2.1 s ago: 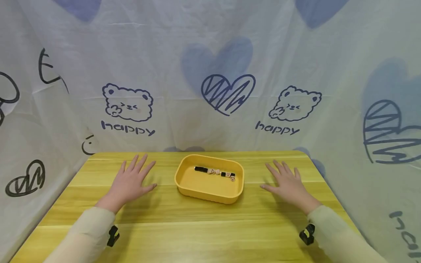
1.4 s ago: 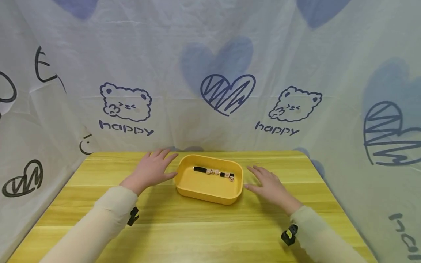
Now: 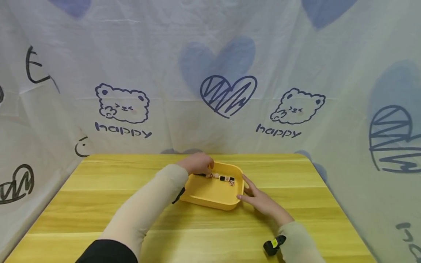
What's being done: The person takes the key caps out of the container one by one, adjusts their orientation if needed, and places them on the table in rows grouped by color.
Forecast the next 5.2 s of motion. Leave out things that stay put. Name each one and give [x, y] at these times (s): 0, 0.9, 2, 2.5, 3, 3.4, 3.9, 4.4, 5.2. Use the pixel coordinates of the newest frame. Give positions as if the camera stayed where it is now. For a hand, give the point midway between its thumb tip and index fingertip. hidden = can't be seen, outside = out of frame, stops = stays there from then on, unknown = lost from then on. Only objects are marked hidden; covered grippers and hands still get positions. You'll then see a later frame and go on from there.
pink keycap: [209, 176] hidden [198, 177] [189, 184] [186, 195] [181, 208] [181, 215] stops
left hand: [211, 169] [210, 175] [204, 179] [195, 184] [187, 192] [182, 206] [183, 211] [183, 211] [195, 189]

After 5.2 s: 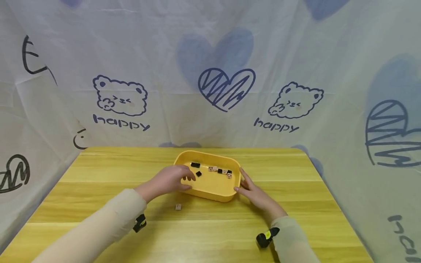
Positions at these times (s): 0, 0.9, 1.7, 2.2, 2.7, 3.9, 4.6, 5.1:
pink keycap: [210, 169] [210, 169] [212, 169] [210, 171] [208, 173] [202, 180] [189, 191] [188, 203]
left hand: [193, 182] [208, 169] [211, 171] [207, 172] [207, 172] [202, 180] [189, 189] [188, 201]

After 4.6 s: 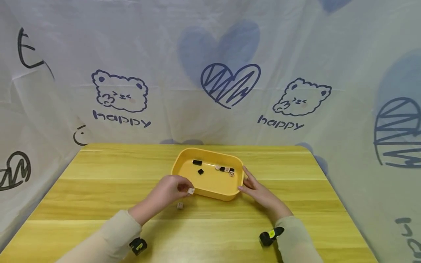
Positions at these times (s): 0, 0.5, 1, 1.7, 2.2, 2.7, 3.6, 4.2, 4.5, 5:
pink keycap: [191, 191] [189, 203] [188, 204] stops
pink keycap: [218, 167] [218, 167] [218, 167] [218, 167] [218, 167] [218, 167] [218, 167] [215, 171] [214, 173] [212, 175]
left hand: [191, 188] [190, 201] [189, 203] [188, 203] [193, 193] [204, 181] [212, 171] [214, 168] [214, 169] [212, 174]

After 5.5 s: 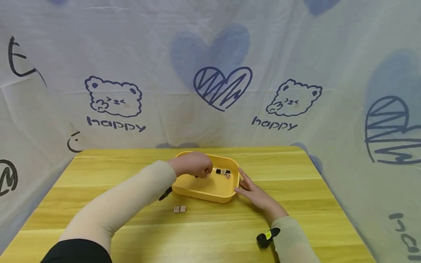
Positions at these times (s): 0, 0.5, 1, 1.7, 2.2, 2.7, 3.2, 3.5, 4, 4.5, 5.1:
pink keycap: [207, 172] [201, 179] [195, 192] [192, 206] [190, 209] stops
left hand: [205, 174] [203, 180] [196, 191] [192, 203] [187, 205] [185, 205] [186, 205] [190, 205] [200, 195] [210, 182] [219, 177]

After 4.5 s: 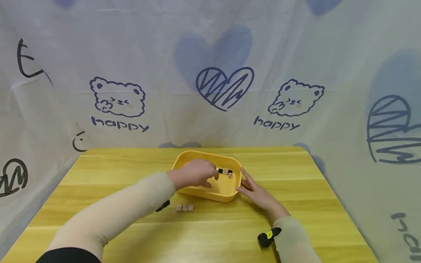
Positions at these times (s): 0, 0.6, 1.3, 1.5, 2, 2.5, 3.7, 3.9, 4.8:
pink keycap: [230, 175] [230, 175] [230, 175] [228, 177] [225, 180] [224, 178] [206, 188] [203, 195] [199, 208]
left hand: [212, 182] [221, 177] [227, 176] [227, 177] [222, 183] [221, 180] [207, 187] [204, 193] [200, 205]

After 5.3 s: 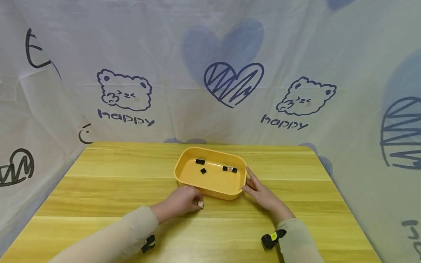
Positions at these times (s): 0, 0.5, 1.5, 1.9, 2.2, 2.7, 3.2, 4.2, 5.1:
pink keycap: [230, 169] [230, 169] [230, 169] [230, 169] [230, 169] [230, 169] [230, 169] hidden [220, 171]
left hand: [201, 202] [200, 203] [202, 195] [208, 181] [214, 172] [218, 165] [224, 164] [221, 169] [220, 174]
right hand: [241, 173] [241, 174] [241, 173] [241, 173] [238, 172] [234, 171] stops

